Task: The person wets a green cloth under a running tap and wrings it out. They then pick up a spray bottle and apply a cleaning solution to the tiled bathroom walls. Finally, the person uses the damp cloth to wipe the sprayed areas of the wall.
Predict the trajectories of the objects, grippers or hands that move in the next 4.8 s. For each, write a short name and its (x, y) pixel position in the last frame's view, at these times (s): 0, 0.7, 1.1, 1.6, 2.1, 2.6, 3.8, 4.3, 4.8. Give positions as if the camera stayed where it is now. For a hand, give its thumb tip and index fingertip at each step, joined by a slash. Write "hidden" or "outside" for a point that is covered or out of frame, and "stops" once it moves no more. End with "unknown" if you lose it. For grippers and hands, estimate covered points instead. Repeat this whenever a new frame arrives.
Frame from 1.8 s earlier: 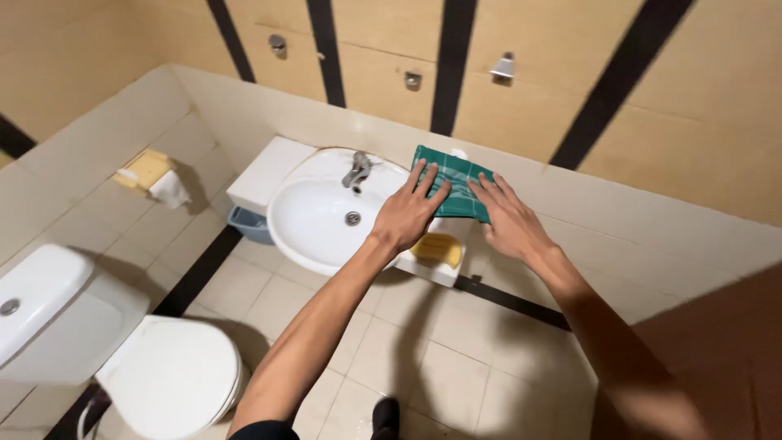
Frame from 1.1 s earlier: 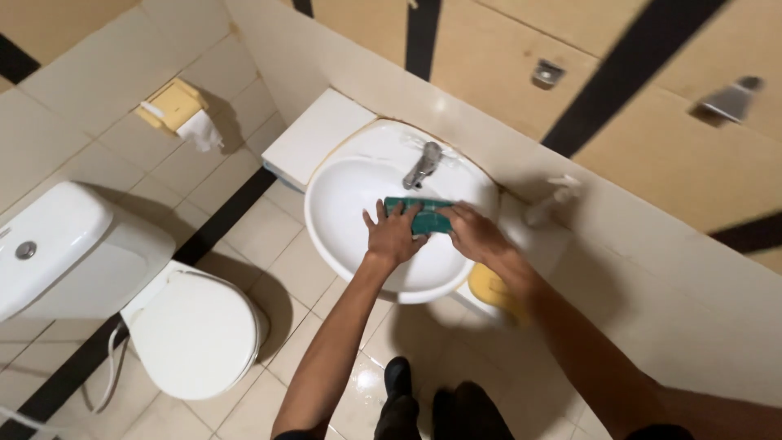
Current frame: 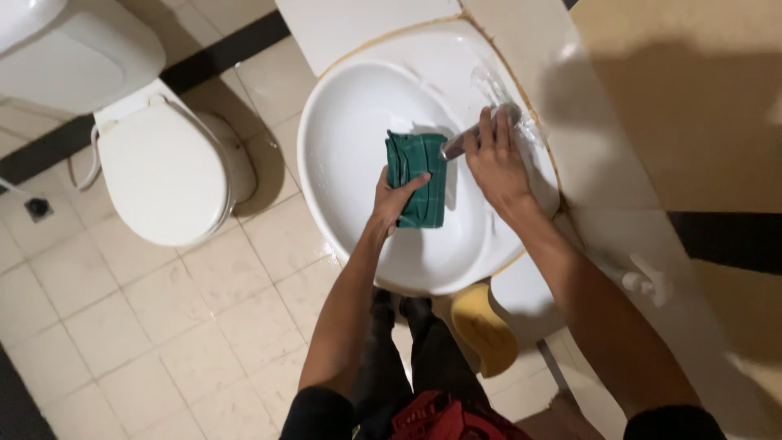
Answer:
green checked cloth: (417, 178) (419, 173) (412, 158) (406, 161) (422, 181) (421, 169) (408, 157) (423, 180) (406, 193)
left hand: (427, 176)/(412, 168) (423, 157)/(425, 168) (391, 146)/(412, 150) (351, 142)/(381, 149) (417, 162)/(416, 150) (423, 153)/(425, 153) (405, 144)/(420, 157) (419, 142)/(428, 176) (408, 146)/(413, 145)
right hand: (482, 149)/(478, 133) (474, 169)/(478, 135) (441, 192)/(455, 181) (450, 170)/(462, 147) (445, 208)/(454, 195) (435, 193)/(439, 178) (420, 172)/(425, 146) (423, 185)/(452, 159) (423, 183)/(455, 153)

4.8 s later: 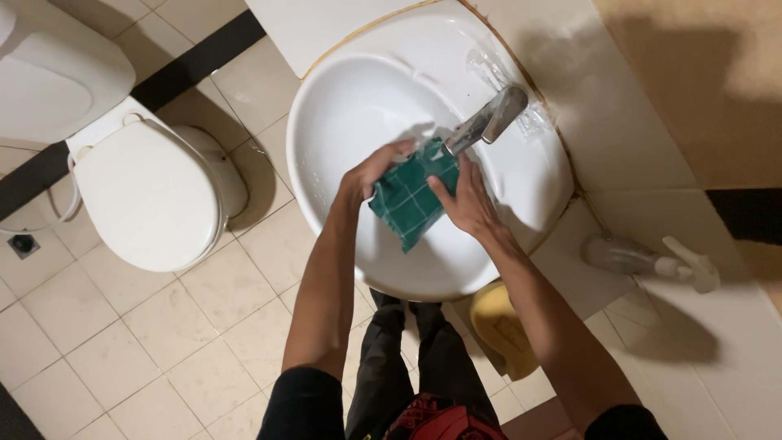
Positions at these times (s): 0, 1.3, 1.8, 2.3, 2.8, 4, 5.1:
green checked cloth: (413, 193) (449, 179) (436, 170) (423, 165) (377, 175) (381, 175) (389, 146)
chrome tap lever: (506, 114) (506, 114) (511, 102) (503, 104) (490, 121) stops
left hand: (411, 144)/(414, 141) (442, 130)/(437, 127) (422, 137)/(420, 132) (403, 137)/(401, 127) (369, 147)/(371, 136) (376, 173)/(380, 151) (394, 179)/(380, 139)
right hand: (430, 181)/(460, 145) (458, 192)/(479, 175) (497, 149)/(517, 103) (469, 149)/(478, 111) (390, 228)/(413, 134) (392, 202)/(397, 144) (416, 168)/(390, 134)

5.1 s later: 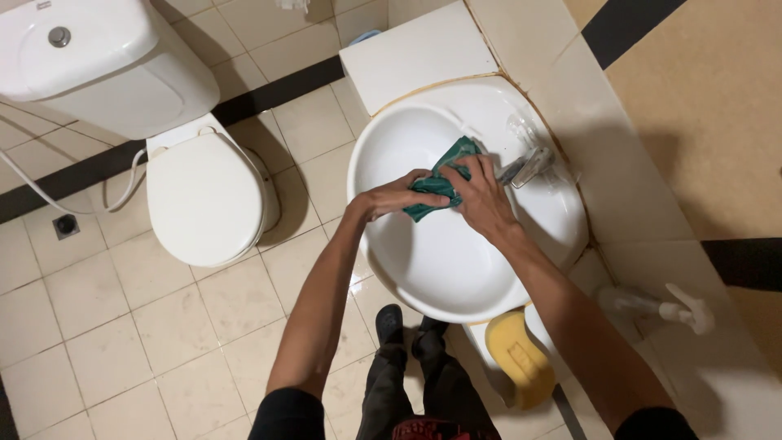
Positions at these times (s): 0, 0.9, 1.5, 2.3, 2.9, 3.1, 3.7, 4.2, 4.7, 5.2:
green checked cloth: (440, 181) (431, 195) (441, 189) (431, 188) (442, 190) (440, 188) (435, 185) (445, 185) (436, 177) (439, 180)
left hand: (444, 205)/(430, 176) (410, 191)/(433, 163) (413, 192)/(420, 176) (405, 202)/(412, 186) (407, 177)/(417, 167) (407, 171)/(416, 159) (413, 202)/(415, 196) (406, 167)/(414, 156) (407, 172)/(416, 156) (414, 197)/(418, 187)
right hand: (458, 203)/(443, 171) (433, 232)/(446, 163) (448, 216)/(445, 169) (451, 193)/(439, 177) (436, 210)/(435, 191) (438, 221)/(438, 199) (458, 186)/(444, 174) (455, 131)/(442, 160) (434, 206)/(441, 190) (451, 190)/(450, 174)

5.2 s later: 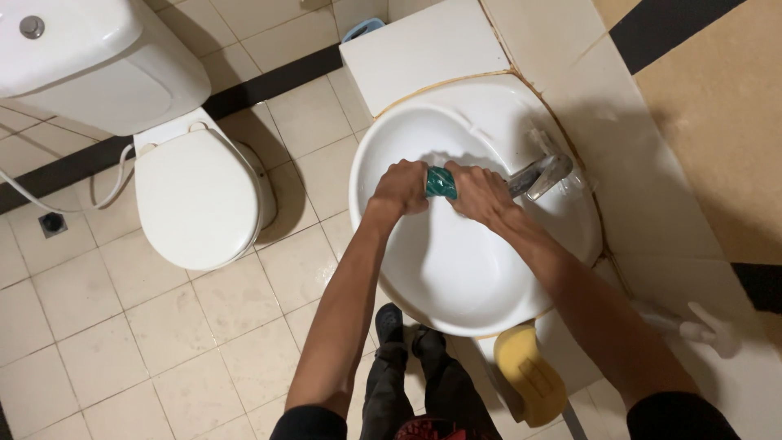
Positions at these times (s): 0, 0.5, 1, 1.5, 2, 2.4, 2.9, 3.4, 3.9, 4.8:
green checked cloth: (441, 182) (448, 176) (446, 178) (444, 177) (446, 181) (444, 186) (442, 193) (458, 204) (468, 208) (470, 221)
left hand: (415, 200)/(419, 189) (411, 179)/(416, 163) (410, 160)/(420, 145) (416, 196)/(425, 166) (418, 200)/(424, 189) (414, 205)/(417, 200) (417, 214)/(415, 176) (426, 233)/(413, 177) (437, 220)/(418, 187) (448, 215)/(407, 187)
right hand: (454, 193)/(453, 176) (442, 187)/(446, 161) (439, 191)/(423, 191) (448, 200)/(454, 185) (457, 199)/(459, 173) (452, 202)/(454, 176) (442, 231)/(458, 205) (472, 208)/(472, 186) (503, 171)/(490, 179) (510, 182)/(512, 160)

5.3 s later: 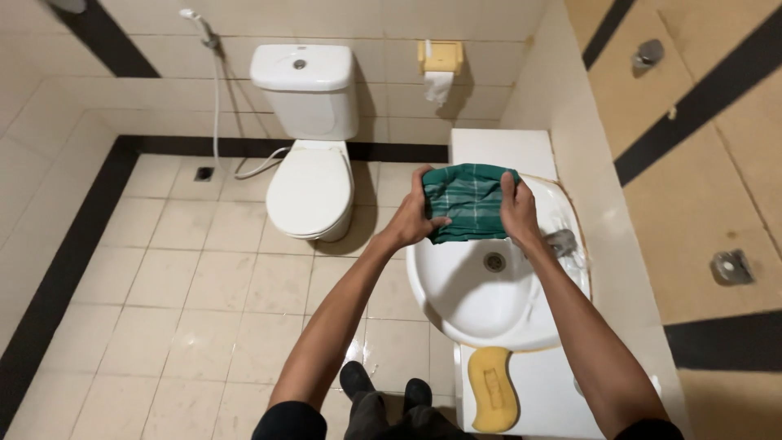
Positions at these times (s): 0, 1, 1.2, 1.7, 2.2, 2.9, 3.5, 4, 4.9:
green checked cloth: (469, 203) (163, 195) (61, 234) outside outside outside (225, 298) (506, 357) (573, 405)
left hand: (450, 222)/(432, 167) (113, 198)/(70, 186) outside/(26, 240) outside outside outside (218, 285)/(221, 256) (477, 330)/(477, 298) (548, 381)/(565, 344)
right hand: (504, 174)/(502, 194) (173, 142)/(190, 148) (47, 180)/(71, 184) outside outside outside (277, 262)/(307, 259) (558, 344)/(566, 347) (571, 438)/(581, 432)

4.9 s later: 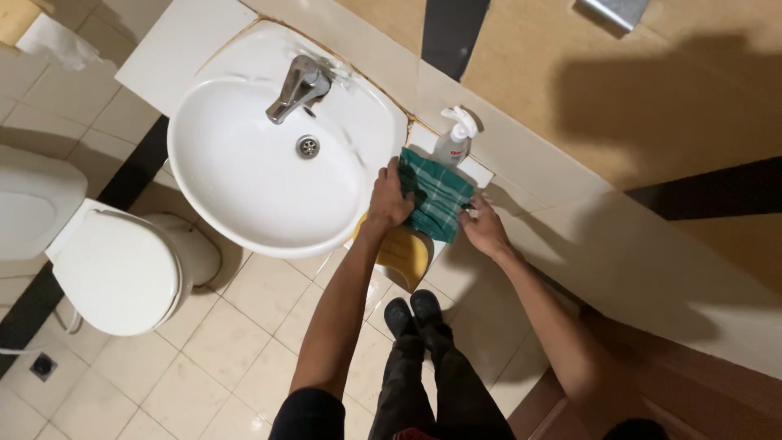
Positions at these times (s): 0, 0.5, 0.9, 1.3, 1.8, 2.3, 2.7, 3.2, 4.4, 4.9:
green checked cloth: (434, 196) (416, 211) (416, 211) (416, 211) (416, 211) (416, 211) (416, 211) hidden hidden hidden
spray bottle with white trigger: (455, 141) (449, 146) (446, 146) (405, 139) (296, 179) (91, 323) outside outside outside hidden
left hand: (411, 196)/(393, 156) (450, 168)/(435, 127) (445, 147)/(445, 125) (421, 160)/(398, 119) (317, 205)/(290, 164) (102, 349)/(57, 313) outside outside outside unknown
right hand: (461, 212)/(465, 198) (463, 160)/(483, 130) (456, 135)/(458, 120) (405, 130)/(412, 116) (265, 217)/(233, 157) (1, 386)/outside outside outside unknown

